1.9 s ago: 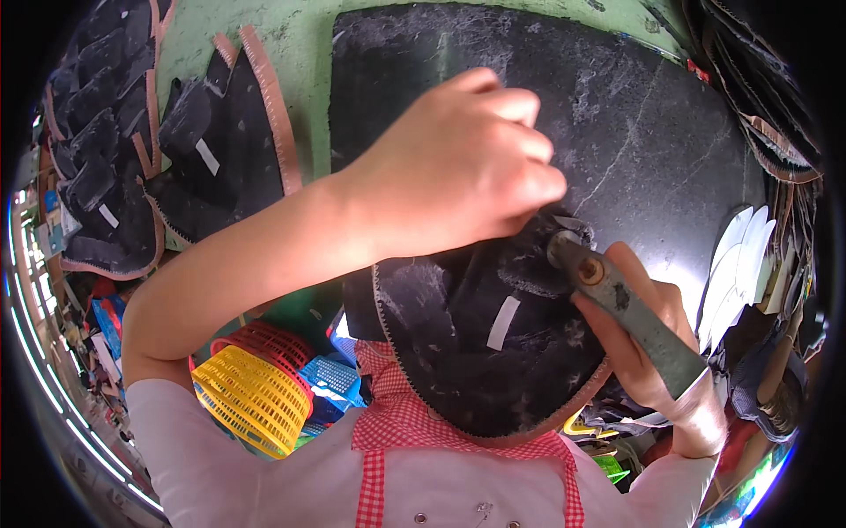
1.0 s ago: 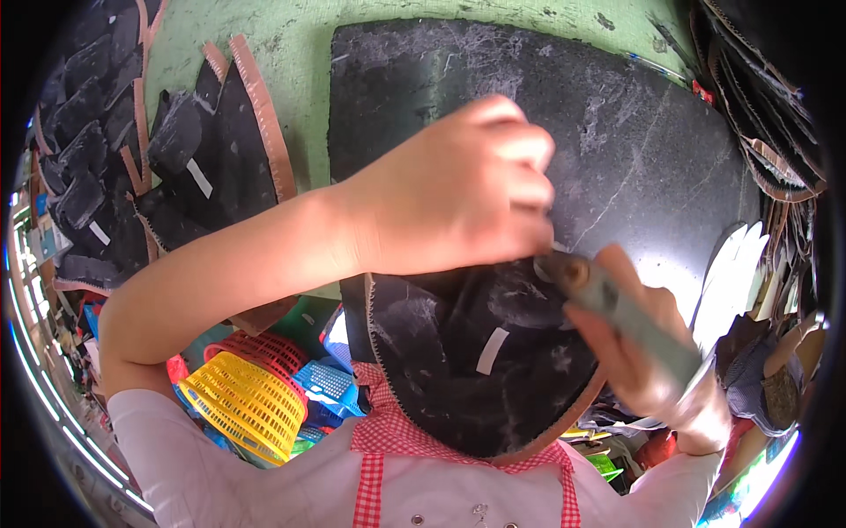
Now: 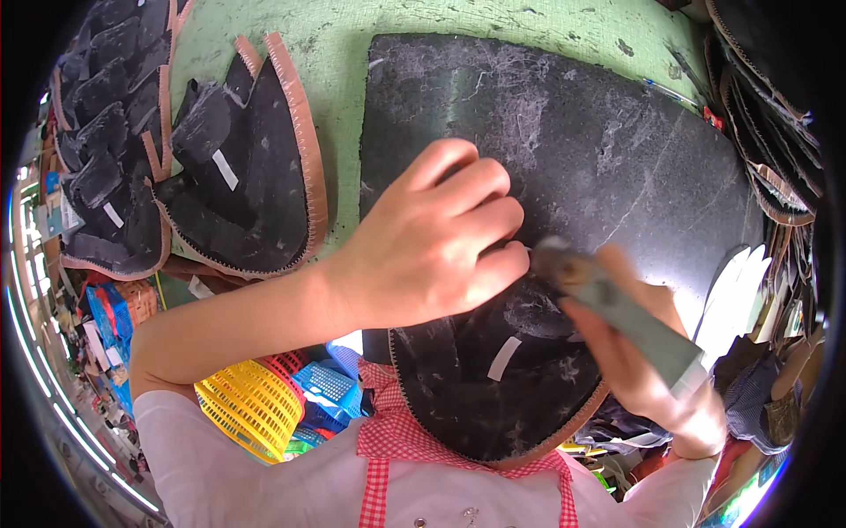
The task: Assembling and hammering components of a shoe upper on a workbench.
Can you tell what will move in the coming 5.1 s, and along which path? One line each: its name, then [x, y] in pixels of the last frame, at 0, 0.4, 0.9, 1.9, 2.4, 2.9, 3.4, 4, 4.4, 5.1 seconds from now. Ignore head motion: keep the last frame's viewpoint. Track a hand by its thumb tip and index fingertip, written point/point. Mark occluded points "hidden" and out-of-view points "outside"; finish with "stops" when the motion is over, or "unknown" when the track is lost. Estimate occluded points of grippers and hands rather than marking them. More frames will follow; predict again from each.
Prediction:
metal hammer with wooden handle: [611, 306] [612, 280] [597, 286] [587, 287] [641, 255] [673, 198] [680, 217] stops
black shoe upper with tan trim: [497, 359] [497, 359] [498, 360] [504, 362] [511, 349] [235, 198] stops
stack of black shoe uppers: [111, 108] [111, 108] [111, 108] [111, 108] [111, 108] [111, 108] [115, 110] [87, 104] hidden outside
black shoe upper with tan trim: [114, 218] [114, 218] [114, 218] [114, 218] [114, 218] [114, 218] [150, 197] [117, 203] [87, 191] [428, 6]
left hand: [490, 265]/[511, 253] [495, 260]/[496, 250] [487, 263]/[494, 241] [491, 275]/[487, 265] [518, 290]/[520, 236] [150, 170]/[104, 155] [106, 134]/[86, 138] [55, 156]/[51, 137] unknown
right hand: [591, 296]/[597, 260] [580, 293]/[578, 267] [568, 291]/[569, 269] [574, 295]/[565, 263] [614, 244]/[622, 231] [681, 202]/[696, 180] outside outside unknown

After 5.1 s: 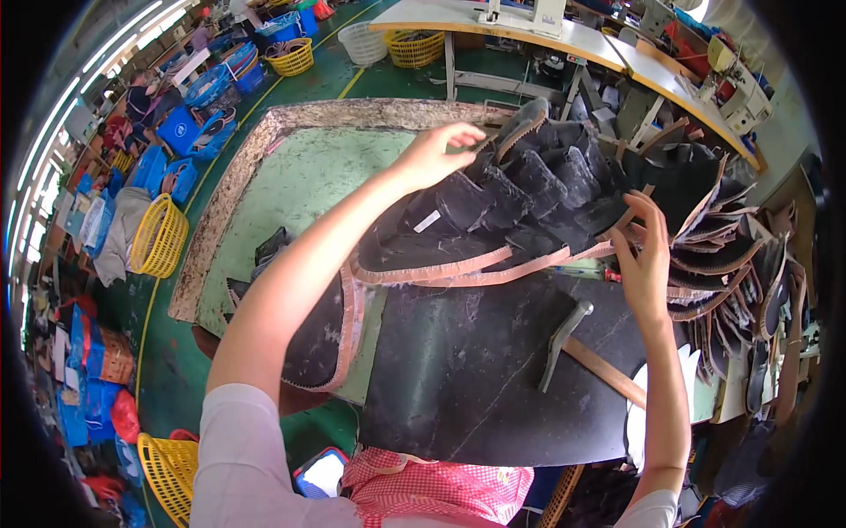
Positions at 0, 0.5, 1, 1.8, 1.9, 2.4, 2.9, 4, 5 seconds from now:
metal hammer with wooden handle: [582, 354] [582, 354] [582, 354] [580, 343] [578, 338] [530, 438] [559, 414] [536, 403] [534, 414]
stack of black shoe uppers: [529, 191] [478, 292] stops
black shoe upper with tan trim: [430, 227] [432, 235] [519, 396] [497, 464] [493, 459] stops
left hand: [471, 165]/[474, 129] [464, 197]/[460, 180] [527, 362]/[556, 296] [493, 414]/[500, 408] [486, 407]/[496, 397] [478, 394]/[487, 387] [469, 397]/[479, 389] [464, 402]/[466, 393] [466, 409]/[470, 402]
right hand: [611, 231]/[624, 197] [501, 194]/[512, 180] [524, 203]/[532, 181] [585, 360]/[594, 334] [580, 357]/[590, 334] [518, 447]/[528, 434] [531, 428]/[534, 411] [516, 420]/[516, 390] [513, 422]/[515, 405]

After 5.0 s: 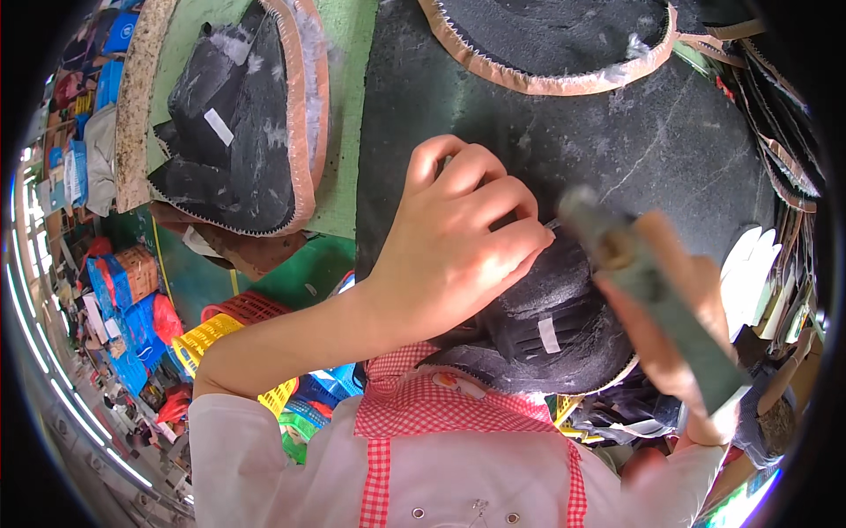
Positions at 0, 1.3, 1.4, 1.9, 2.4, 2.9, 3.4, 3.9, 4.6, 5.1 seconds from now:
metal hammer with wooden handle: [641, 284] [607, 283] [592, 294] [636, 290] [592, 337] [601, 316] [593, 306] [620, 273] [580, 270] [609, 247]
black shoe upper with tan trim: [542, 321] [541, 325] [537, 330] [522, 295] [467, 315] [460, 312] [461, 316] [472, 317] [478, 320] [486, 316]
left hand: [522, 245]/[531, 237] [482, 261]/[492, 262] [476, 260]/[479, 258] [488, 222]/[495, 211] [521, 219]/[530, 214] [497, 211]/[510, 204] [496, 223]/[508, 212] [481, 225]/[496, 215] [481, 233]/[490, 215] [486, 236]/[484, 227]
right hand: [602, 285]/[611, 258] [561, 295]/[569, 261] [567, 305]/[566, 276] [588, 255]/[608, 215] [566, 338]/[589, 310] [571, 320]/[591, 292] [568, 308]/[583, 272] [571, 277]/[572, 252] [551, 277]/[557, 237] [568, 272]/[571, 227]

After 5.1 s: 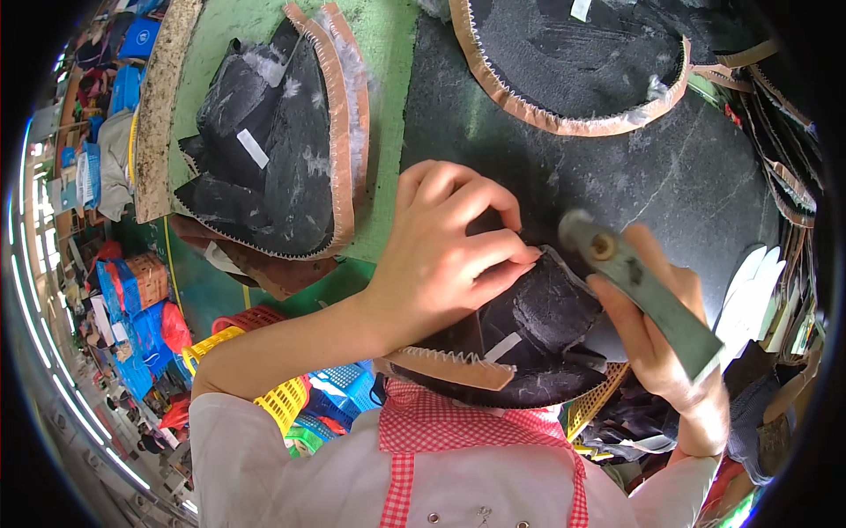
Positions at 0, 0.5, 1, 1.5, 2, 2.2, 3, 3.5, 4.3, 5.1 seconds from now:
metal hammer with wooden handle: [634, 280] [623, 273] [754, 110] [692, 25] [677, 20] [686, 4] [626, 391] [790, 368] [627, 354] [656, 300]
black shoe upper with tan trim: [509, 337] [514, 329] [234, 134] [228, 123] stops
black shoe upper with tan trim: [568, 55] [568, 55] [568, 55] [569, 35] [574, 24] [666, 163] [548, 326] [605, 470] [539, 331] [542, 332]
left hand: [516, 263]/[517, 256] [523, 278]/[534, 217] [148, 105]/[133, 77] outside outside [737, 96]/[723, 48] [581, 285]/[598, 248] [651, 472]/[663, 454] [562, 246]/[585, 240] [553, 248]/[572, 236]
right hand: [594, 299]/[598, 258] [585, 295]/[592, 266] [713, 61]/[718, 64] outside outside outside [613, 396]/[628, 368] [776, 377]/[751, 376] [609, 349]/[624, 330] [623, 316]/[627, 285]

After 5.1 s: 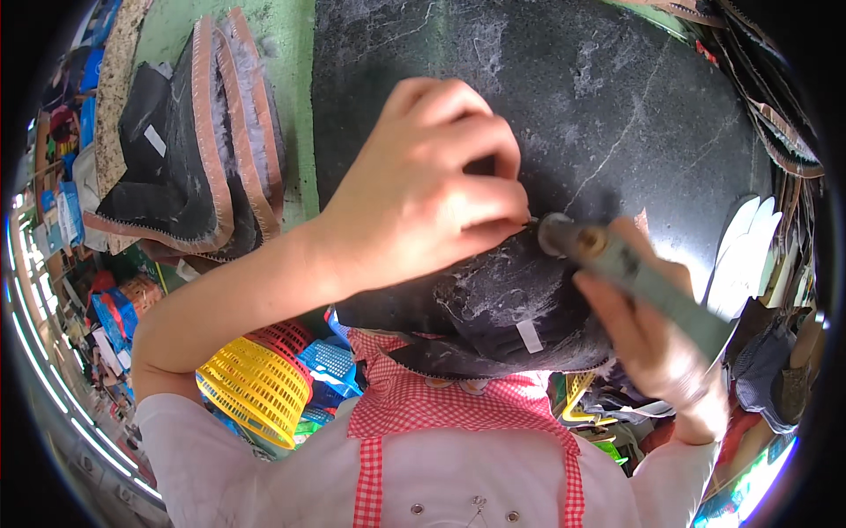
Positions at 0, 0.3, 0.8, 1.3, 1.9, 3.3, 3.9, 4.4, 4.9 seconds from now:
metal hammer with wooden handle: [627, 271] [623, 261] [648, 266] [605, 282] [591, 291] [651, 282] [653, 293] [623, 294] [658, 257]
left hand: [495, 223]/[512, 208] [493, 239]/[502, 221] [498, 244]/[495, 239] [480, 248]/[489, 227] [469, 247]/[475, 231] [445, 238]/[445, 228] [523, 231]/[535, 221] [509, 226]/[524, 208] [504, 234]/[502, 226]
right hand: [588, 292]/[589, 256] [581, 284]/[592, 256] [594, 269]/[598, 238] [575, 279]/[582, 257] [567, 291]/[576, 267] [579, 304]/[586, 265] [615, 308]/[630, 282] [599, 290]/[601, 268] [602, 269]/[603, 235]

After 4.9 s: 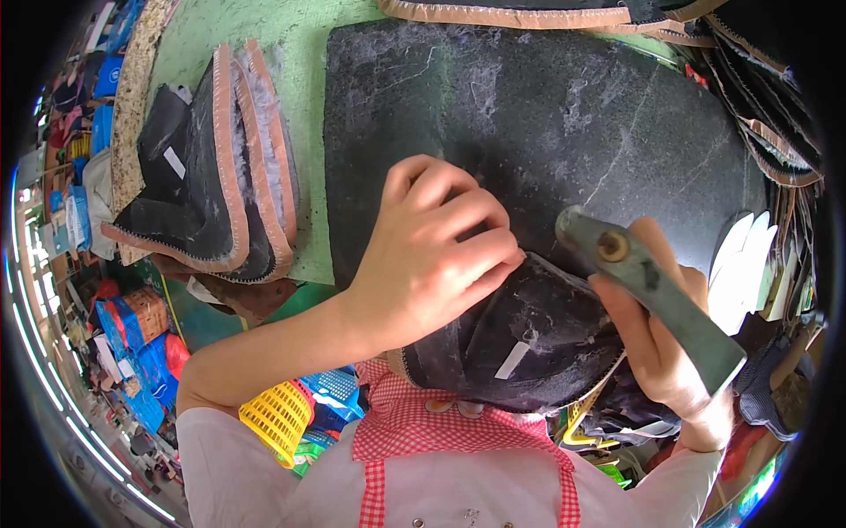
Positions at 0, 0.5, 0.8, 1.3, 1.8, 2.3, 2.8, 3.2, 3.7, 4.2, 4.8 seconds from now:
metal hammer with wooden handle: [642, 277] [610, 290] [616, 281] [616, 284] [715, 143] hidden outside outside [633, 389] [556, 363] [643, 299]
black shoe upper with tan trim: [510, 341] [507, 344] [511, 342] [518, 346] [507, 352] [181, 174] stops
black shoe upper with tan trim: [509, 11] [509, 11] [509, 11] [509, 11] [509, 11] [509, 11] outside [569, 405] [497, 360] [483, 354] [488, 345]
left hand: [500, 262]/[497, 254] [493, 271]/[505, 246] [500, 276]/[504, 266] [511, 300]/[504, 261] [439, 331]/[436, 317] outside outside [578, 358]/[586, 299] [504, 292]/[531, 256] [514, 251]/[525, 243] [494, 263]/[512, 257]
right hand: [589, 291]/[590, 260] [573, 299]/[571, 254] [577, 296]/[575, 258] [583, 284]/[590, 259] [661, 113]/[656, 92] unknown

